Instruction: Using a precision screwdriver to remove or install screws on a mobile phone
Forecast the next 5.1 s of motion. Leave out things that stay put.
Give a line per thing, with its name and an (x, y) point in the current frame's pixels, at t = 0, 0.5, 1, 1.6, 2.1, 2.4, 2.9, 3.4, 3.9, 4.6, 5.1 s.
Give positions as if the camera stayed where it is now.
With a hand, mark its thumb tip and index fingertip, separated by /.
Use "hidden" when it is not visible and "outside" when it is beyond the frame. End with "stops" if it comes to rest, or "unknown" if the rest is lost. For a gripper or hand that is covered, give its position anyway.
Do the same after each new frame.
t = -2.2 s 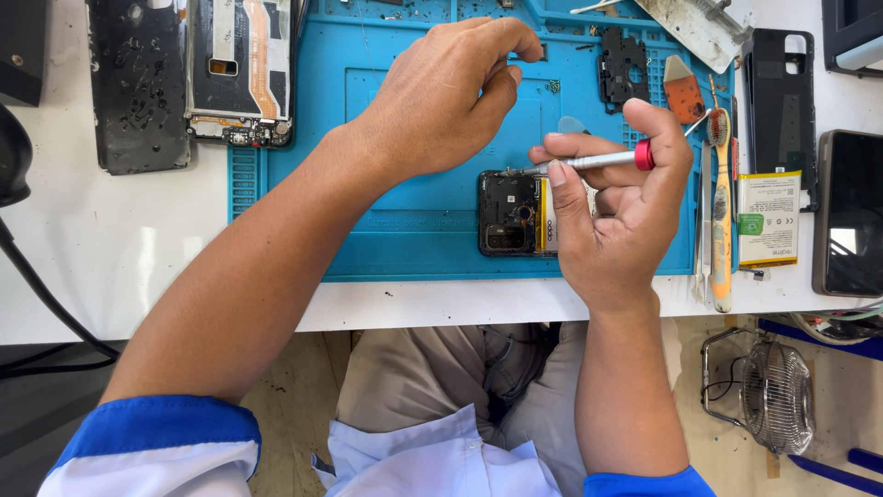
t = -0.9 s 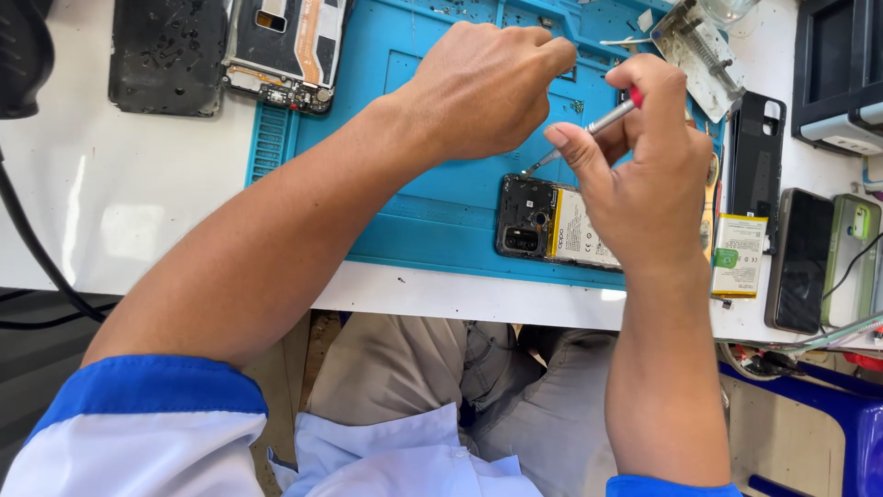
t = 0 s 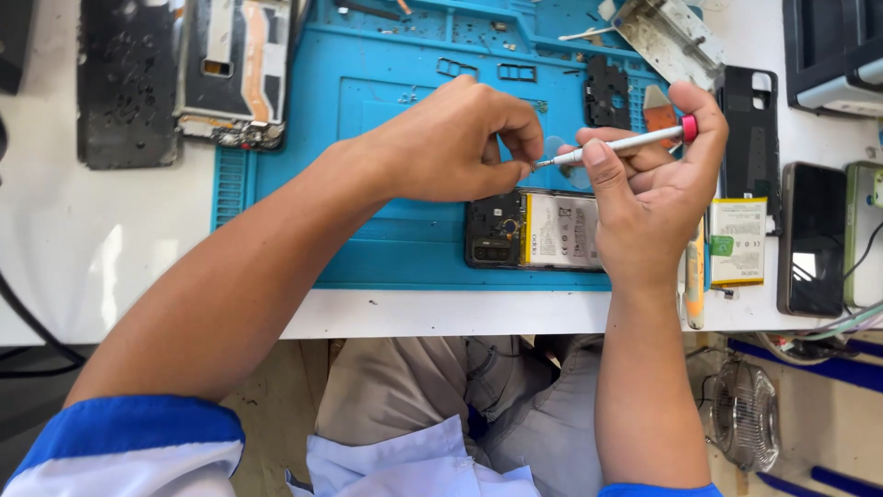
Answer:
silver precision screwdriver with red cap: (617, 145) (644, 149) (655, 154) (643, 166) (625, 174) (568, 189) (573, 212) (551, 224) (517, 242) stops
left hand: (515, 165)/(525, 167) (544, 157)/(545, 165) (539, 142)/(546, 164) (532, 155)/(529, 171) (519, 129)/(549, 131) (505, 107)/(545, 95) (507, 97)/(542, 94) (503, 101)/(540, 93) stops
right hand: (587, 141)/(662, 96) (623, 140)/(701, 111) (646, 145)/(728, 120) (615, 156)/(713, 133) (597, 167)/(694, 132) (538, 194)/(608, 139) (547, 215)/(622, 151) (519, 230)/(582, 164) (498, 256)/(521, 199) (496, 248)/(500, 198) (491, 240)/(512, 206)

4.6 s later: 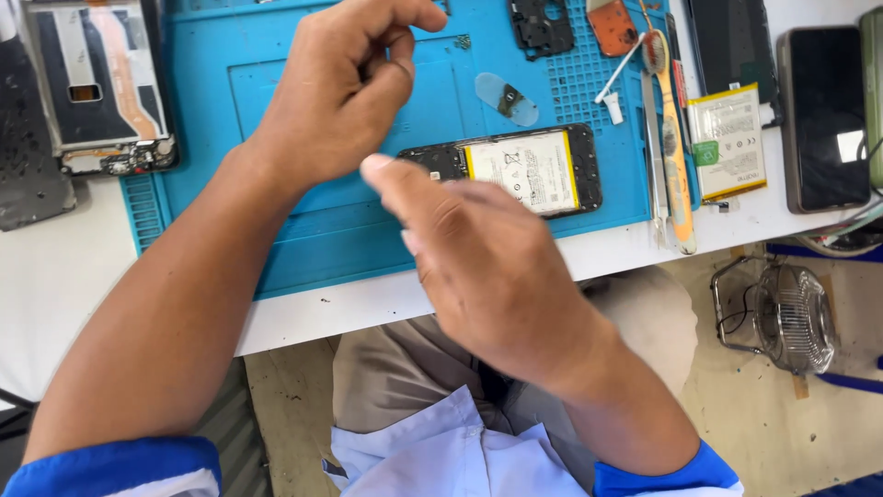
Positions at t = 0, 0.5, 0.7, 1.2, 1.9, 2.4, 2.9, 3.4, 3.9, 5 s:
silver precision screwdriver with red cap: (432, 214) (430, 213) (427, 219) (481, 174) (599, 105) (602, 108) (618, 106) (603, 116) (543, 169) (519, 177)
left hand: (399, 49)/(444, 29) (392, 52)/(441, 30) (394, 50)/(439, 30) (422, 97)/(453, 82) (490, 146)/(480, 140) (482, 140)/(481, 130) (480, 132)/(484, 129) (475, 132)/(477, 133) (425, 124)/(474, 95) (415, 104)/(458, 59)
right hand: (415, 227)/(385, 174) (400, 220)/(409, 178) (416, 228)/(403, 164) (445, 193)/(482, 104) (565, 106)/(670, 39) (572, 103)/(679, 45) (602, 94)/(718, 51) (572, 107)/(682, 65) (506, 178)/(554, 108) (484, 193)/(523, 126)

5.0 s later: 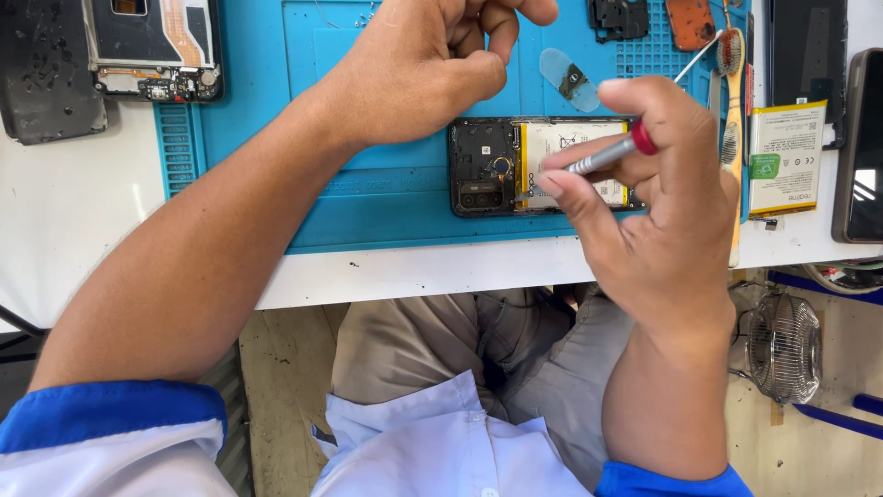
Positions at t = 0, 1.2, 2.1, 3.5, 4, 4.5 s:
silver precision screwdriver with red cap: (596, 160) (593, 163) (700, 119) (735, 120) (736, 120) (722, 124)
left hand: (486, 68)/(545, 24) (498, 133)/(536, 135) (563, 147)/(564, 149) (554, 126)/(565, 114) (554, 128)/(559, 113) (540, 131)/(569, 107)
right hand: (553, 172)/(612, 105) (548, 180)/(610, 102) (646, 100)/(787, 47) (700, 97)/(879, 64) (702, 96)/(877, 69) (694, 103)/(860, 81)

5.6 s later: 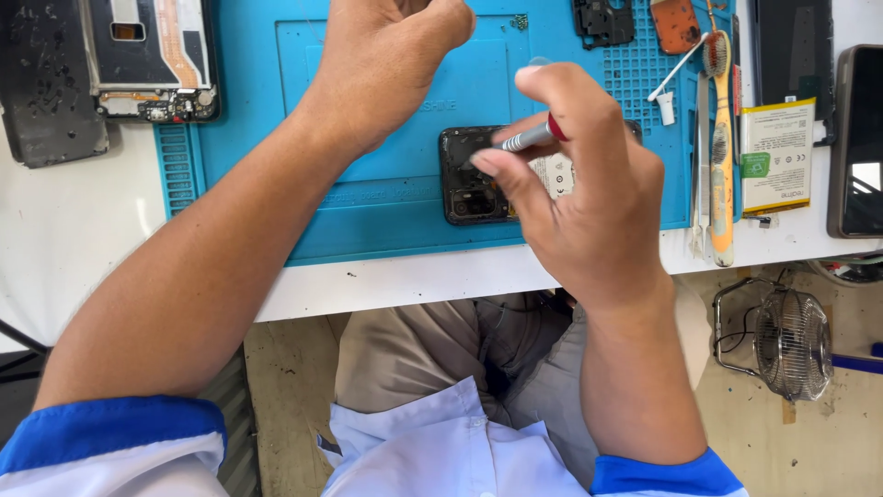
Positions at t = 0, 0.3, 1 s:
silver precision screwdriver with red cap: (521, 141) (527, 137) (545, 133)
left hand: (459, 26)/(402, 24) (463, 20)/(422, 21) (460, 28)/(459, 4)
right hand: (494, 153)/(530, 86) (499, 142)/(529, 85) (512, 148)/(590, 48)

